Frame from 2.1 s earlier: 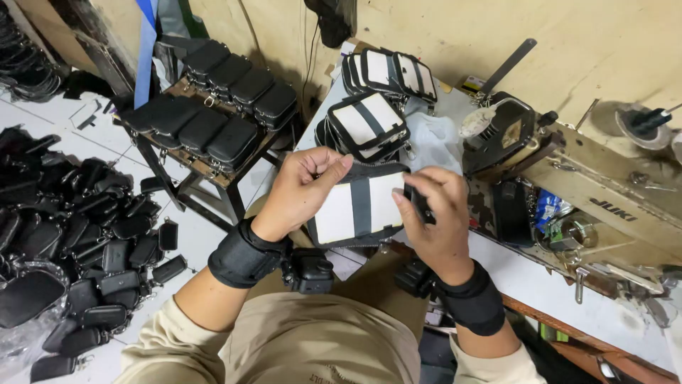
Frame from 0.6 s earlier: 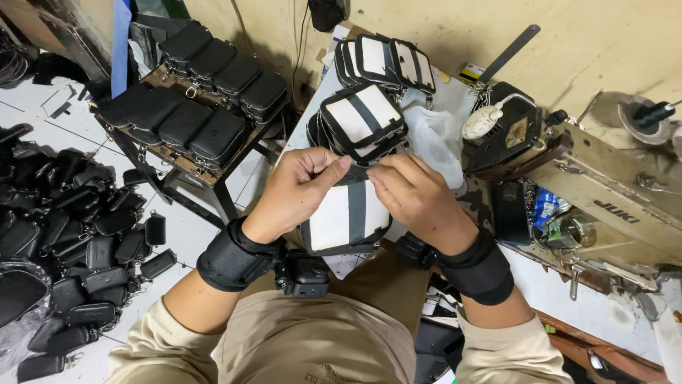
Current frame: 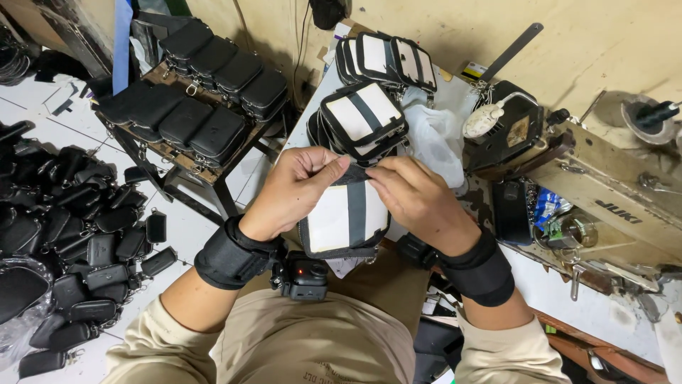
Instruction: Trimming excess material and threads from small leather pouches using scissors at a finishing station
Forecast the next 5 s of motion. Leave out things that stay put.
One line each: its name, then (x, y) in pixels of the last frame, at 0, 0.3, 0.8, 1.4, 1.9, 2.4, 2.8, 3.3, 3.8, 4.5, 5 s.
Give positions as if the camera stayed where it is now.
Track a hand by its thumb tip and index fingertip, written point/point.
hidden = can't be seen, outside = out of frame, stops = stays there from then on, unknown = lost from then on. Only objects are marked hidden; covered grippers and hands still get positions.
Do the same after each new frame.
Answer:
black zippered leather pouch with white lining: (345, 213) (345, 218) (346, 218) (348, 218) (343, 218) (343, 218) (344, 218) (343, 220) (341, 220) (360, 204) (357, 201)
left hand: (348, 161)/(351, 175) (350, 163)/(353, 177) (351, 160)/(354, 176) (354, 165)/(357, 178) (353, 166)/(354, 182) (350, 165)/(351, 181) (349, 166)/(350, 181) (348, 166)/(348, 183) (348, 166)/(350, 181) (354, 193)/(357, 177) (353, 185)/(354, 180)
right hand: (371, 179)/(367, 173) (372, 179)/(369, 180) (374, 178)/(370, 178) (368, 187)/(363, 178) (362, 188)/(358, 188) (360, 187)/(355, 184) (360, 184)/(357, 187) (359, 186)/(356, 182) (356, 188)/(352, 185) (381, 182)/(384, 156) (371, 181)/(372, 173)

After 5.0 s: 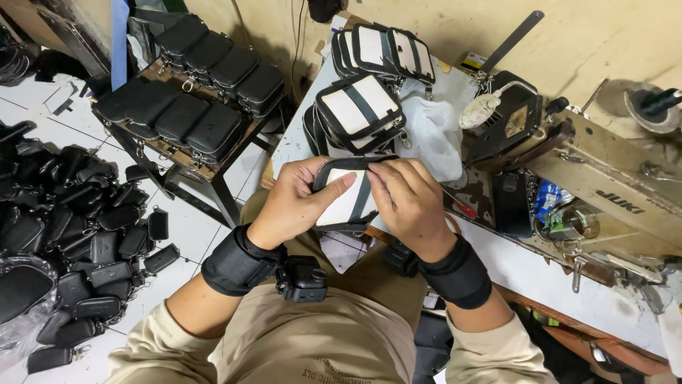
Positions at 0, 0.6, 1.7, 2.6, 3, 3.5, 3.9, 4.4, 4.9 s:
black zippered leather pouch with white lining: (355, 194) (350, 190) (347, 200) (351, 197) (361, 179) (371, 163) (374, 143) (367, 125) (354, 116)
large scissors with red-brown handles: hidden (416, 224) (416, 224) (416, 224) (416, 224) (418, 218) (419, 214) (421, 210) (427, 214)
left hand: (350, 178)/(351, 173) (352, 185)/(356, 185) (356, 176)/(359, 181) (348, 172)/(351, 165) (350, 169)/(353, 149) (337, 143)/(316, 127) (356, 174)/(357, 168) (355, 178)/(354, 153) (346, 170)/(342, 149)
right hand: (368, 174)/(369, 165) (383, 177)/(377, 173) (372, 173)/(370, 169) (397, 166)/(409, 144) (396, 177)/(400, 168) (413, 170)/(410, 175) (412, 173)/(412, 181) (414, 234)/(423, 212) (428, 238)/(433, 212)

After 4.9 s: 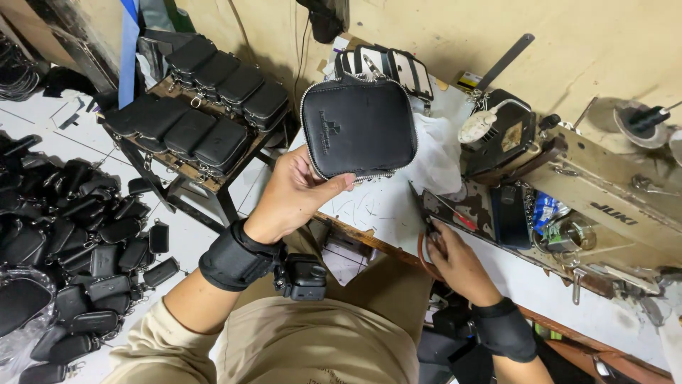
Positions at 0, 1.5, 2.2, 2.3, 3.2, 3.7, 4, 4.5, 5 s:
black zippered leather pouch with white lining: (358, 129) (360, 138) (356, 134) (361, 134) (389, 154) (393, 169) (387, 173) (399, 164) (395, 155)
large scissors with red-brown handles: (428, 224) (413, 224) (433, 213) (426, 215) (439, 217) (452, 228) stops
left hand: (350, 180)/(347, 160) (357, 183)/(358, 165) (351, 180)/(350, 160) (352, 184)/(351, 161) (356, 203)/(360, 179) (354, 213)/(359, 192) (354, 202)/(362, 180) (360, 178)/(365, 168) (369, 186)/(369, 170)
right hand: (429, 247)/(434, 222) (411, 243)/(409, 212) (427, 239)/(439, 208) (425, 242)/(432, 215) (440, 220)/(455, 196) (443, 198)/(428, 179) (421, 196)/(426, 189) (460, 161)/(449, 153) (403, 206)/(424, 190)

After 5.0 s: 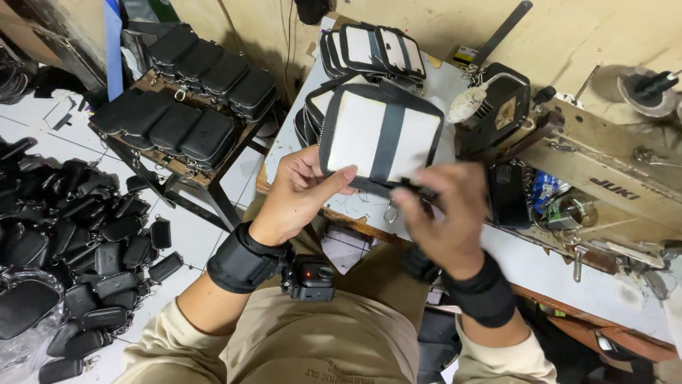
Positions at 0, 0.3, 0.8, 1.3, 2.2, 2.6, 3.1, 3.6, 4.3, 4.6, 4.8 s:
black zippered leather pouch with white lining: (382, 139) (370, 135) (363, 135) (352, 145) (365, 134) (369, 133) (359, 135) (357, 135) (356, 137) (351, 141) (352, 141)
right hand: (393, 192)/(413, 174) (370, 187)/(377, 179) (366, 194)/(375, 180) (376, 191)/(377, 189) (372, 189)/(380, 190) (379, 188)/(379, 185) (371, 183)/(370, 179) (374, 182)/(373, 178) (368, 184)/(367, 178) (389, 177)/(388, 171) (369, 181)/(368, 172)

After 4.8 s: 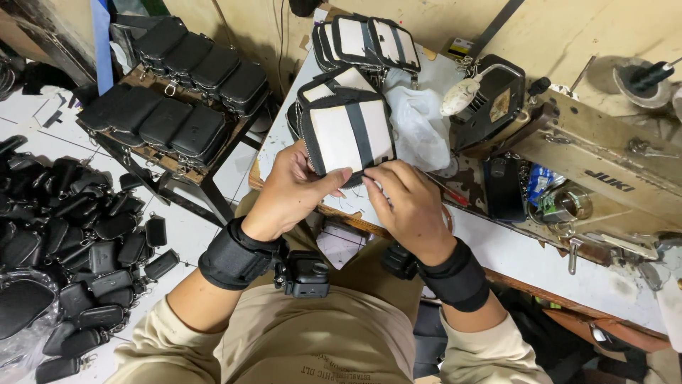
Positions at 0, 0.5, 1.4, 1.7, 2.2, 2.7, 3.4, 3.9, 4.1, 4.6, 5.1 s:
black zippered leather pouch with white lining: (347, 138) (331, 137) (320, 131) (324, 134) (325, 135) (324, 136) (328, 139) (360, 156) (367, 146) (359, 141) (344, 146)
large scissors with red-brown handles: (424, 205) (410, 198) (425, 218) (402, 219) (393, 213) (407, 211) (413, 201) (407, 208) stops
left hand: (348, 173)/(343, 157) (330, 163)/(326, 146) (316, 156)/(313, 139) (325, 161)/(319, 143) (328, 164)/(321, 148) (324, 162)/(318, 147) (323, 166)/(319, 148) (341, 192)/(339, 155) (330, 179)/(290, 135) (357, 187)/(352, 171) (342, 173)/(343, 171)
right hand: (364, 178)/(364, 169) (422, 195)/(432, 183) (425, 249)/(426, 215) (402, 244)/(402, 210) (399, 240)/(398, 205) (407, 234)/(409, 201) (419, 218)/(419, 199) (411, 180)/(426, 143) (407, 173)/(426, 142) (399, 168)/(414, 143) (370, 192)/(377, 170)

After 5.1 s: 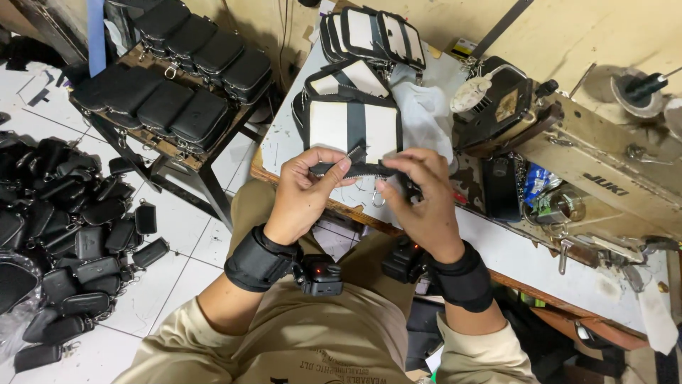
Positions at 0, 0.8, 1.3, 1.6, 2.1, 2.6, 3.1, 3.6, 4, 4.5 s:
black zippered leather pouch with white lining: (353, 134) (361, 142) (365, 144) (369, 144) (360, 144) (376, 207) (359, 198) (351, 188) stops
large scissors with red-brown handles: (408, 189) (408, 189) (408, 189) (408, 189) (408, 189) (415, 194) (421, 198) (417, 201) (414, 214) (400, 209)
left hand: (349, 162)/(350, 160) (350, 170)/(353, 170) (363, 179)/(365, 179) (358, 176)/(362, 176) (336, 162)/(340, 163) (350, 175)/(341, 137) (349, 159)/(355, 163) (336, 148)/(343, 156) (338, 149)/(346, 156) (344, 153)/(351, 160)
right hand: (376, 183)/(385, 160) (400, 167)/(397, 178) (391, 172)/(387, 188) (408, 171)/(400, 181) (385, 200)/(384, 165) (423, 170)/(414, 162) (429, 211)/(429, 186) (422, 221)/(424, 193) (415, 242)/(423, 205) (404, 230)/(405, 200)

